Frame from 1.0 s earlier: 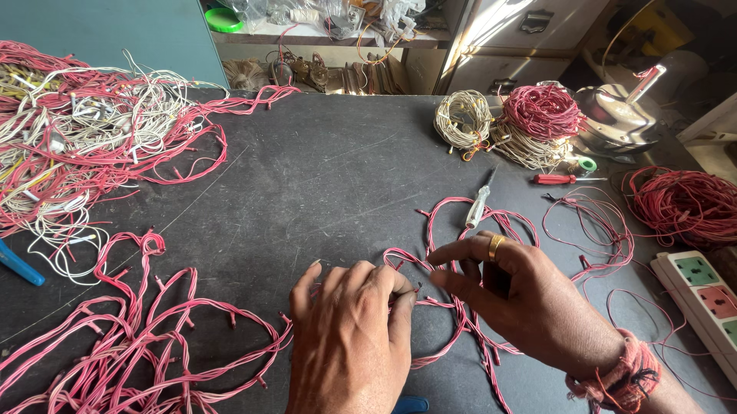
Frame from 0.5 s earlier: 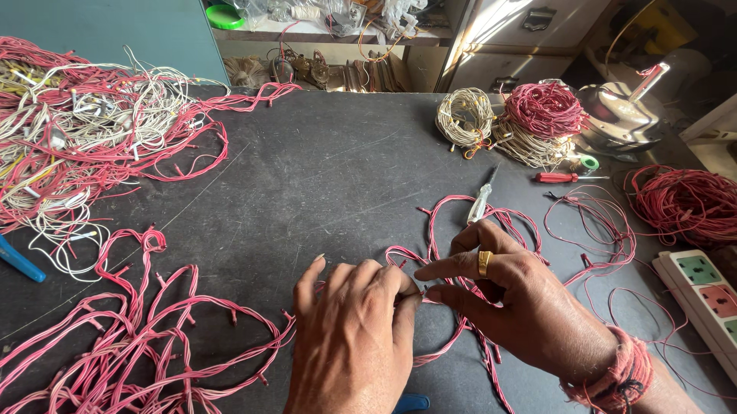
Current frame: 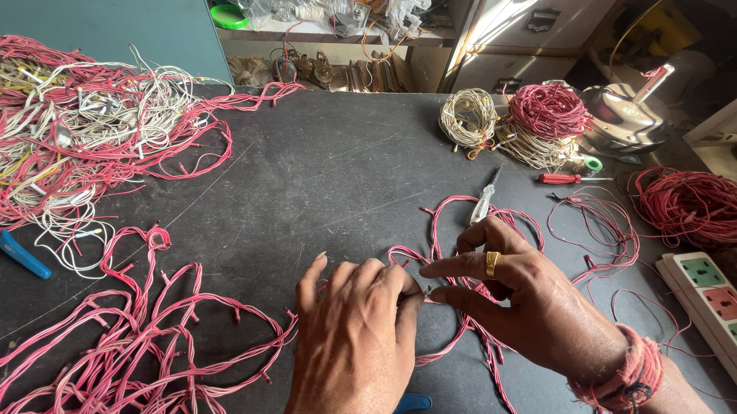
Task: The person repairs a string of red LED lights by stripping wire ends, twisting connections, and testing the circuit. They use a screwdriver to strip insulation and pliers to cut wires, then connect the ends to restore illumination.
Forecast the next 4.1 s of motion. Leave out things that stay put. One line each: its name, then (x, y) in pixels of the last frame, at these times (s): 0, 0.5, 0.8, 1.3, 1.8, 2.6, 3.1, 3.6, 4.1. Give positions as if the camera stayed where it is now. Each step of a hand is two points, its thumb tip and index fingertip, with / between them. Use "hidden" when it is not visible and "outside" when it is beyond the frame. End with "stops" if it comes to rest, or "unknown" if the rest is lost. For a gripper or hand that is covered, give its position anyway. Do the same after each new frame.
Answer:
pink-wired string of red LED lights: (424, 297) (423, 288) (424, 284) (428, 285) (427, 280) (437, 281) (432, 278) (420, 281) (393, 276)
left hand: (415, 303)/(401, 301) (415, 295)/(406, 295) (417, 294)/(408, 291) (422, 294)/(411, 291) (423, 294)/(409, 284) (433, 293)/(420, 286) (428, 289)/(416, 283) (411, 286)/(404, 280) (381, 282)/(372, 270)
right hand: (446, 307)/(427, 276) (446, 298)/(430, 281) (444, 294)/(433, 282) (458, 267)/(445, 269) (441, 290)/(430, 276) (452, 268)/(455, 282) (447, 282)/(444, 276) (470, 261)/(460, 253) outside

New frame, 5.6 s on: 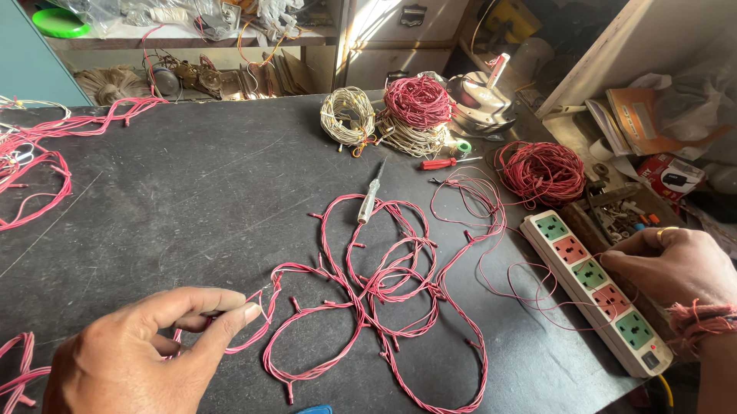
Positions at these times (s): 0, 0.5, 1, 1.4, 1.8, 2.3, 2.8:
pink-wired string of red LED lights: (263, 299) (259, 299) (265, 300) (268, 301) (266, 301) (284, 324) (305, 349)
clear-handled tester screwdriver: (371, 197) (371, 197) (371, 197) (371, 197) (375, 196) (416, 222) (381, 256)
left hand: (242, 316)/(233, 304) (241, 311)/(233, 297) (247, 309)/(242, 293) (254, 306)/(246, 293) (257, 304)/(247, 294) (276, 328)/(253, 312) (294, 353)/(275, 333)
right hand: (607, 263)/(623, 263) (600, 274)/(619, 273) (531, 238)/(534, 227) (399, 222)/(369, 206) (364, 216)/(352, 210) (435, 193)/(417, 203) (420, 201)/(402, 214)

